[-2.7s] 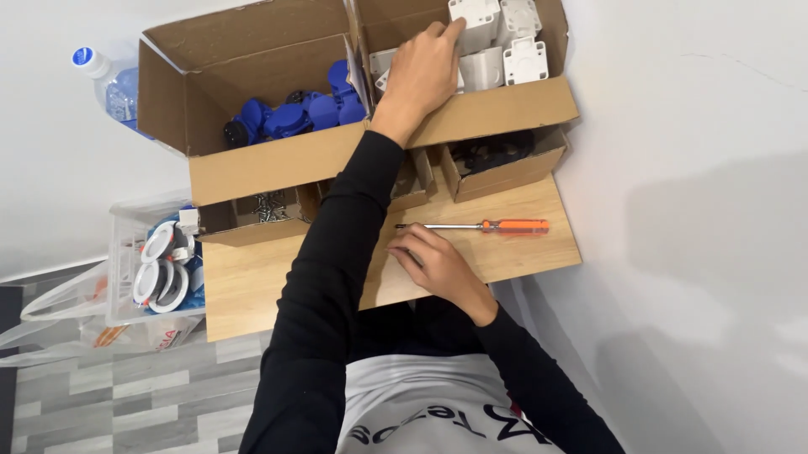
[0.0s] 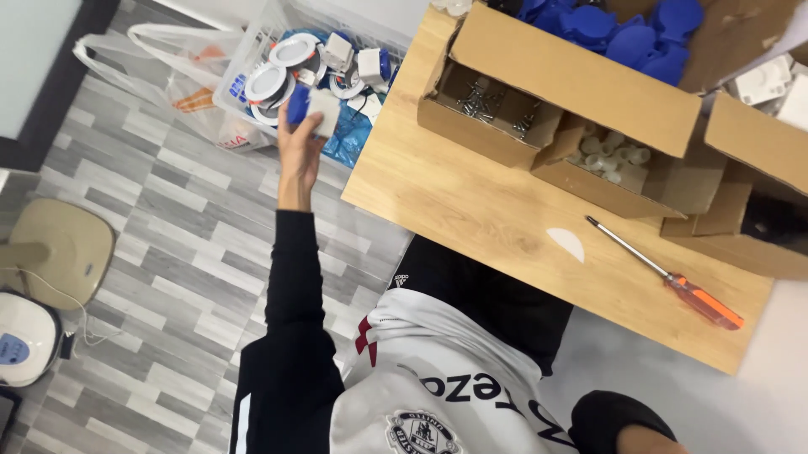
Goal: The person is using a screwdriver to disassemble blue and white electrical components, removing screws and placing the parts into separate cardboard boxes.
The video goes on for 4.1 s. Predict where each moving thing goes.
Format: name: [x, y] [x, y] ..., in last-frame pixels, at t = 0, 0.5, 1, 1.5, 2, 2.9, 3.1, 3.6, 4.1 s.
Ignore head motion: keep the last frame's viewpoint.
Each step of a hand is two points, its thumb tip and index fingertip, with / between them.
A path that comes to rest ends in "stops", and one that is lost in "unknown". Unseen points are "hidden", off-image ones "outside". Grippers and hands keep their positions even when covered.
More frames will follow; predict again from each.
blue and white electrical socket: [313, 111] [402, 182] [543, 263] [541, 268] [544, 268] [548, 279] stops
left hand: [323, 112]/[299, 94] [411, 214]/[396, 156] [531, 284]/[556, 249] [544, 293]/[575, 266] [564, 289]/[570, 272] [571, 300]/[594, 292] [572, 286]/[590, 284] [567, 286]/[589, 290] [570, 294]/[593, 292]

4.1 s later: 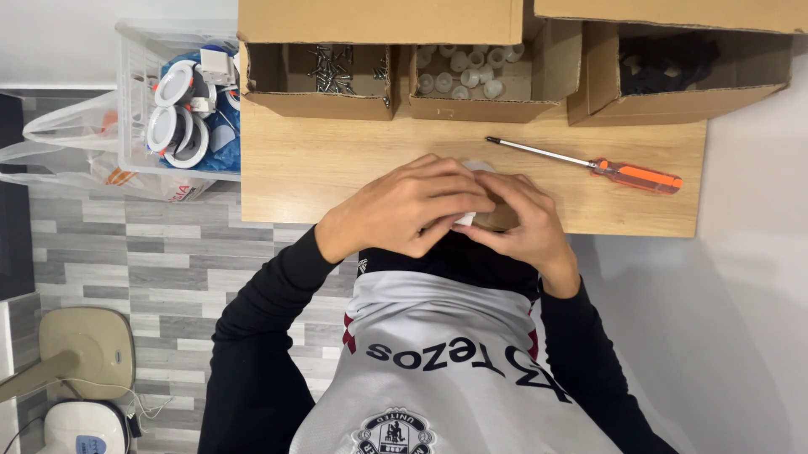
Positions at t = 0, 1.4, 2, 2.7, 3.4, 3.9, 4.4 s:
blue and white electrical socket: [462, 214] [447, 207] [411, 191] [435, 178] stops
orange-handled screwdriver: [596, 165] [596, 165] [598, 178] [584, 236] [573, 227] stops
left hand: [472, 219]/[494, 208] [467, 226]/[470, 230] [409, 226]/[430, 174] [459, 200]/[443, 161] stops
right hand: [460, 223]/[476, 176] [477, 236]/[498, 176] [617, 195]/[629, 183] [638, 254]/[640, 240] [627, 246]/[629, 233] [621, 239]/[616, 230] [598, 250]/[616, 239]

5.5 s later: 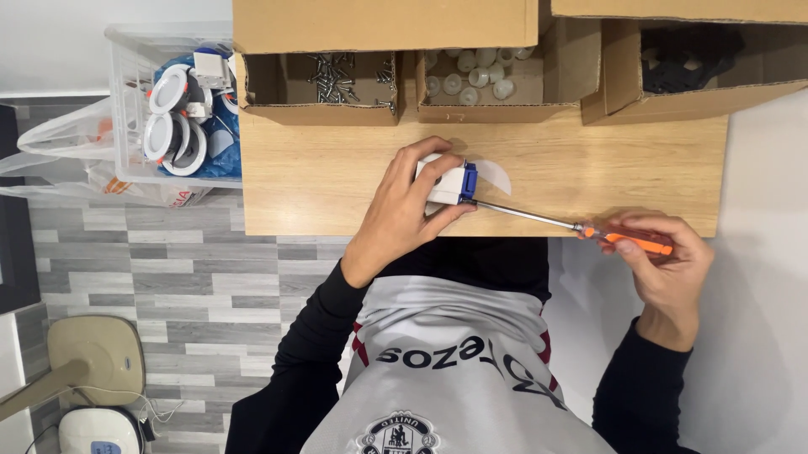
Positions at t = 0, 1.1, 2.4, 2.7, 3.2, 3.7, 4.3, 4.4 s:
orange-handled screwdriver: [581, 228] [583, 228] [586, 227] [586, 230] [585, 230] [586, 228] [591, 213] [592, 210]
right hand: [618, 242]/[629, 225] [623, 234]/[623, 228] [611, 247]/[633, 227] [625, 241]/[631, 228] [629, 235]/[625, 226] [638, 225]/[627, 224] [631, 227]/[631, 214] [631, 228]/[636, 216]

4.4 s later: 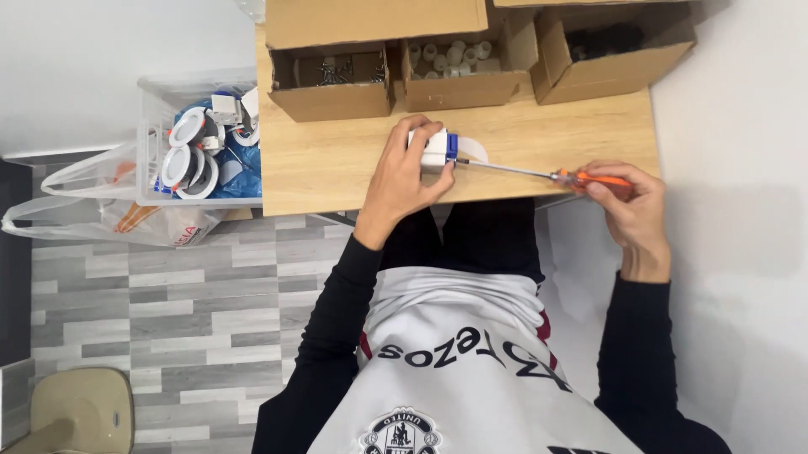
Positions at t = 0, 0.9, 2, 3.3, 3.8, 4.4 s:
orange-handled screwdriver: [555, 177] [578, 165] [573, 167] [555, 176] stops
left hand: [449, 163]/[440, 127] [404, 118]/[400, 108] [451, 156]/[442, 117] [454, 158]/[447, 126] stops
right hand: [588, 186]/[591, 176] [613, 181]/[617, 169] [621, 163]/[628, 157] [603, 167]/[605, 164] [602, 162]/[600, 167] [603, 155]/[590, 198]

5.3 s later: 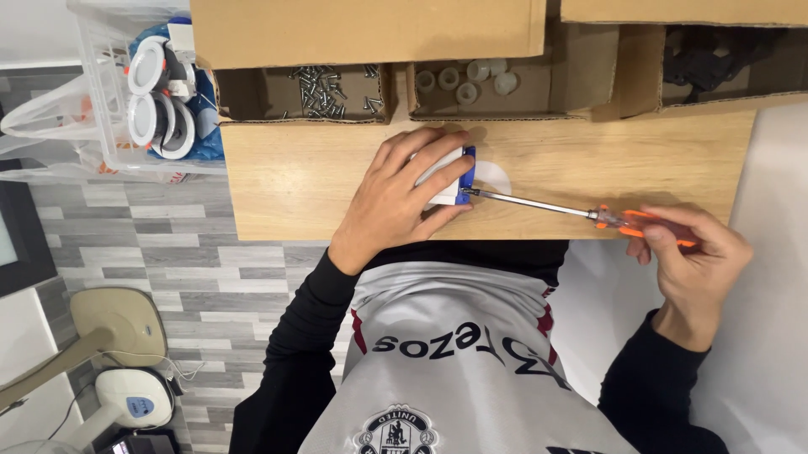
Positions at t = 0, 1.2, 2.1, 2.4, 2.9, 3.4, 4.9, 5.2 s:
right hand: [649, 222]/[647, 211] [638, 219]/[629, 215] [627, 230]/[642, 211] [632, 227]/[633, 199] [625, 230]/[641, 204] [624, 233]/[641, 217] [638, 230]/[638, 205] [626, 238]/[643, 218]

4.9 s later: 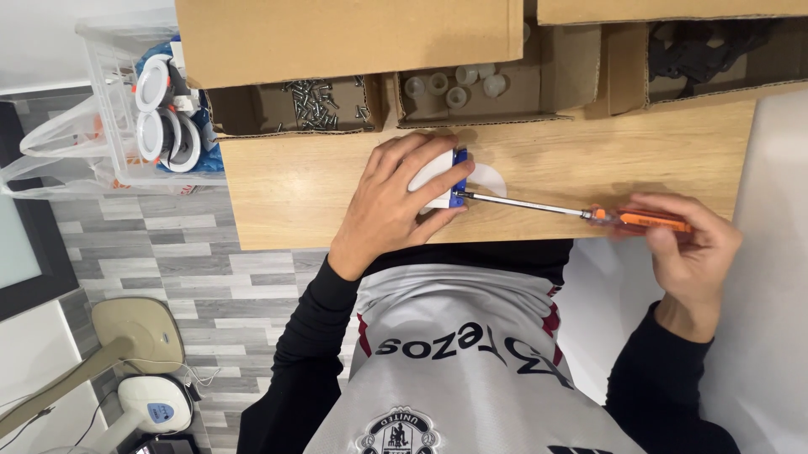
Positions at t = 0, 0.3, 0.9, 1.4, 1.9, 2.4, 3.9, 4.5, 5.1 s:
blue and white electrical socket: [438, 179] [438, 179] [437, 180] [438, 178] [439, 178] [438, 180] [433, 183] [434, 185] [434, 196]
orange-handled screwdriver: [587, 214] [590, 218] [588, 216] [586, 216] [591, 212] [593, 211] [634, 190] [635, 208] [611, 218]
left hand: [466, 204]/[468, 164] [467, 203]/[467, 163] [466, 206]/[466, 164] [458, 197]/[466, 165] [451, 192]/[469, 165] [454, 191]/[468, 167] [434, 213]/[418, 188] [463, 208]/[449, 173] [461, 217]/[451, 195]
right hand: [638, 226]/[638, 200] [626, 234]/[643, 213] [630, 225]/[641, 209] [642, 220]/[635, 205] [628, 229]/[636, 205] [633, 229]/[643, 224] [679, 223]/[704, 212] [711, 218]/[725, 205] [683, 229]/[702, 213]

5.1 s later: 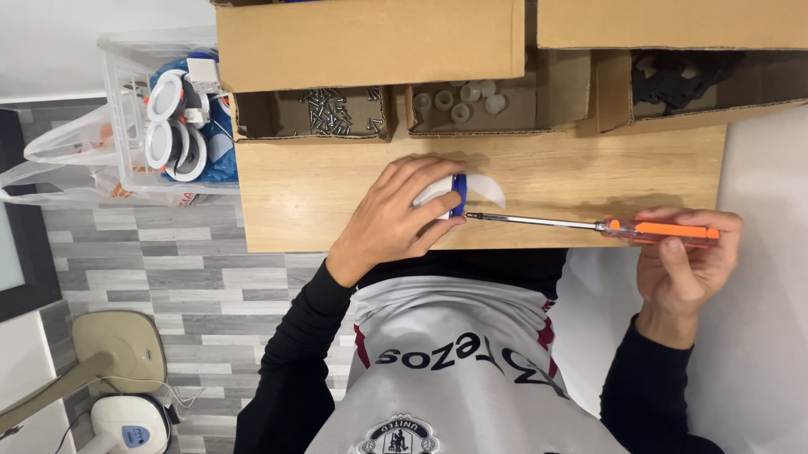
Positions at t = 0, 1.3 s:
orange-handled screwdriver: [602, 227] [581, 224]
right hand: [669, 236]/[685, 222] [628, 241]/[645, 223]

